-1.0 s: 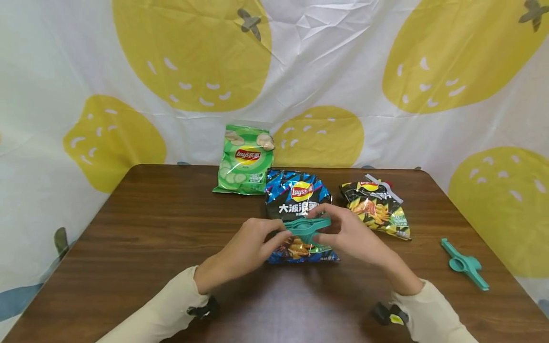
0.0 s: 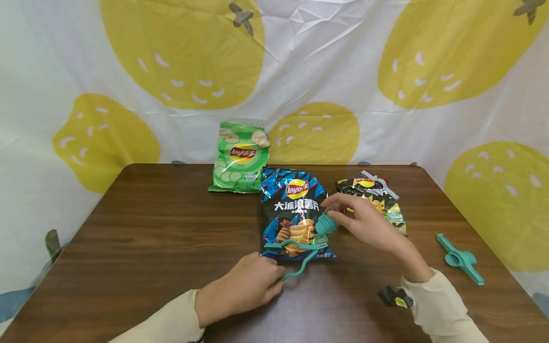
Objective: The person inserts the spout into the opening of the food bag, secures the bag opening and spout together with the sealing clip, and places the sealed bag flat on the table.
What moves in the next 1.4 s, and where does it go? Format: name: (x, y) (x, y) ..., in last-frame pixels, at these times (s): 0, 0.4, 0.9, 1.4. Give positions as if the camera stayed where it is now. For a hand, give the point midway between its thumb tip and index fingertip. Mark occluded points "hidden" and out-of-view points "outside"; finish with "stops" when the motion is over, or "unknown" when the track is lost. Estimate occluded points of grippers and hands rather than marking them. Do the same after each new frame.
teal sealing clip: (293, 258) (293, 276) stops
teal spout with cap: (326, 224) (324, 219) (326, 208) (333, 180)
left hand: (282, 277) (280, 288) (283, 241) (293, 166)
right hand: (325, 208) (326, 206) (328, 201) (337, 175)

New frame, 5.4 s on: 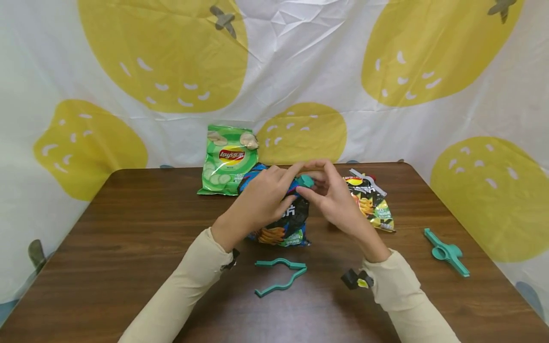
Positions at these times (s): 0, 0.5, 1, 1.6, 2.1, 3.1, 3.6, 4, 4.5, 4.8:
blue chip bag: (279, 213) (277, 213) (267, 213) (263, 210) (264, 210) (272, 211) (274, 212) (272, 211) (274, 220) (272, 221)
teal sealing clip: (282, 274) (282, 274) (282, 274) (276, 275) (277, 277) (310, 197) (305, 201) (305, 197) (308, 200) (299, 197)
teal spout with cap: (305, 182) (302, 181) (293, 184) (290, 179) (290, 179) (300, 185) (304, 193) (309, 200) stops
left hand: (302, 180) (301, 179) (295, 185) (291, 182) (292, 182) (299, 188) (305, 193) (308, 195) (309, 194) (287, 169)
right hand: (302, 179) (301, 180) (298, 186) (288, 279) (289, 279) (319, 212) (310, 208) (303, 201) stops

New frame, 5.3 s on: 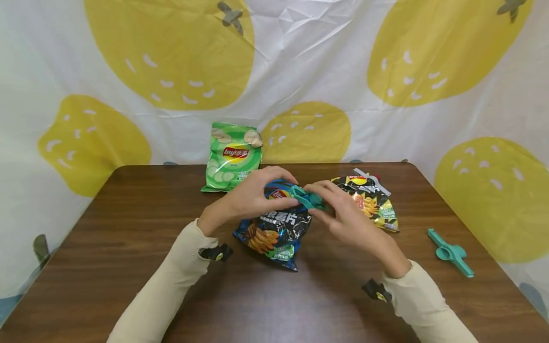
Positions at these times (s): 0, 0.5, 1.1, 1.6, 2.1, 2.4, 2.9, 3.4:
blue chip bag: (274, 225) (277, 229) (276, 228) (276, 227) (275, 229) (276, 226) (289, 200) (295, 179)
teal sealing clip: (304, 198) (308, 200) (307, 199) (306, 199) (305, 201) (305, 196) (312, 169) (315, 145)
teal spout with cap: (315, 199) (317, 200) (317, 200) (317, 199) (314, 199) (313, 193) (320, 167) (319, 143)
left hand: (297, 191) (304, 199) (295, 186) (262, 202) (259, 212) (259, 213) (270, 190) (279, 169)
right hand: (306, 199) (305, 202) (305, 201) (306, 201) (334, 207) (308, 242) (310, 214) (315, 182)

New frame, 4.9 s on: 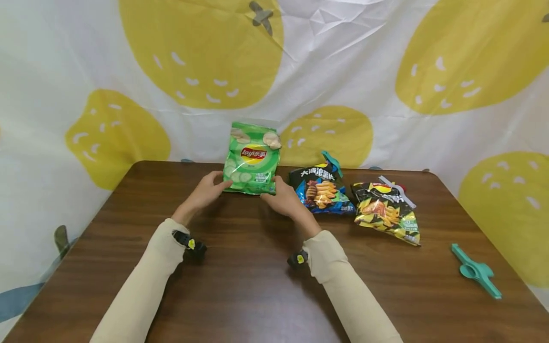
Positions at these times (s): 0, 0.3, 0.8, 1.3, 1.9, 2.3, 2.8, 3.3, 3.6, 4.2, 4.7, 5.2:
green chip bag: (252, 159) (249, 167) (246, 174) (249, 165) (270, 163) (295, 190) (307, 227) stops
teal sealing clip: (476, 271) (476, 271) (476, 271) (476, 271) (476, 271) (476, 271) (476, 271) (476, 271) (476, 271) (473, 272) (458, 259) (395, 231)
teal spout with cap: (485, 271) (485, 271) (485, 271) (485, 271) (485, 271) (485, 271) (485, 271) (485, 271) (485, 271) (468, 274) (456, 261) (406, 238)
left hand: (234, 174) (229, 180) (234, 186) (238, 179) (258, 181) (278, 205) (289, 233) (286, 241) (281, 244) (283, 239) (270, 216) (276, 210)
right hand: (271, 183) (271, 187) (271, 193) (276, 181) (300, 184) (326, 216) (334, 241) (361, 237) (433, 224) (457, 257) (443, 245) (388, 231)

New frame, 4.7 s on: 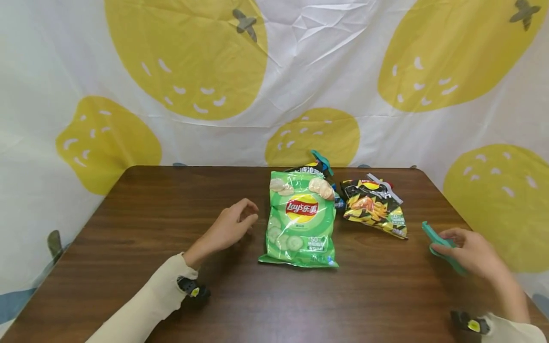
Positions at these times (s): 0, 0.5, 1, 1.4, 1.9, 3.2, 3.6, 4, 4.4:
teal sealing clip: (443, 248) (383, 219) (304, 234) (305, 239) (304, 234) (308, 284) (301, 285) stops
teal spout with cap: (441, 249) (392, 223) (315, 230) (315, 234) (319, 229) (319, 237) (319, 233) (329, 219) (340, 193)
left hand: (263, 212) (268, 205) (291, 223) (293, 233) (291, 229) (293, 255) (286, 261) (283, 244) (289, 210)
right hand: (430, 236) (377, 222) (308, 236) (305, 241) (306, 238) (309, 226) (311, 224) (321, 211) (333, 184)

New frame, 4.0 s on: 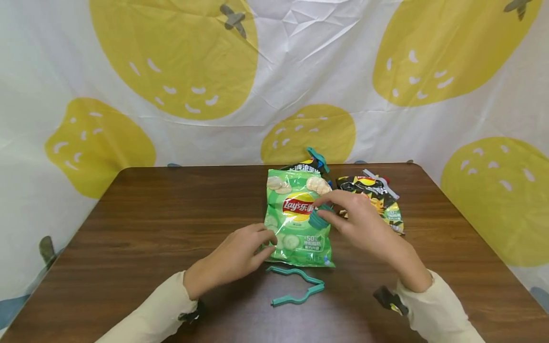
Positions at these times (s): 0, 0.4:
teal spout with cap: (320, 218) (330, 192)
left hand: (278, 244) (283, 209)
right hand: (316, 209) (327, 182)

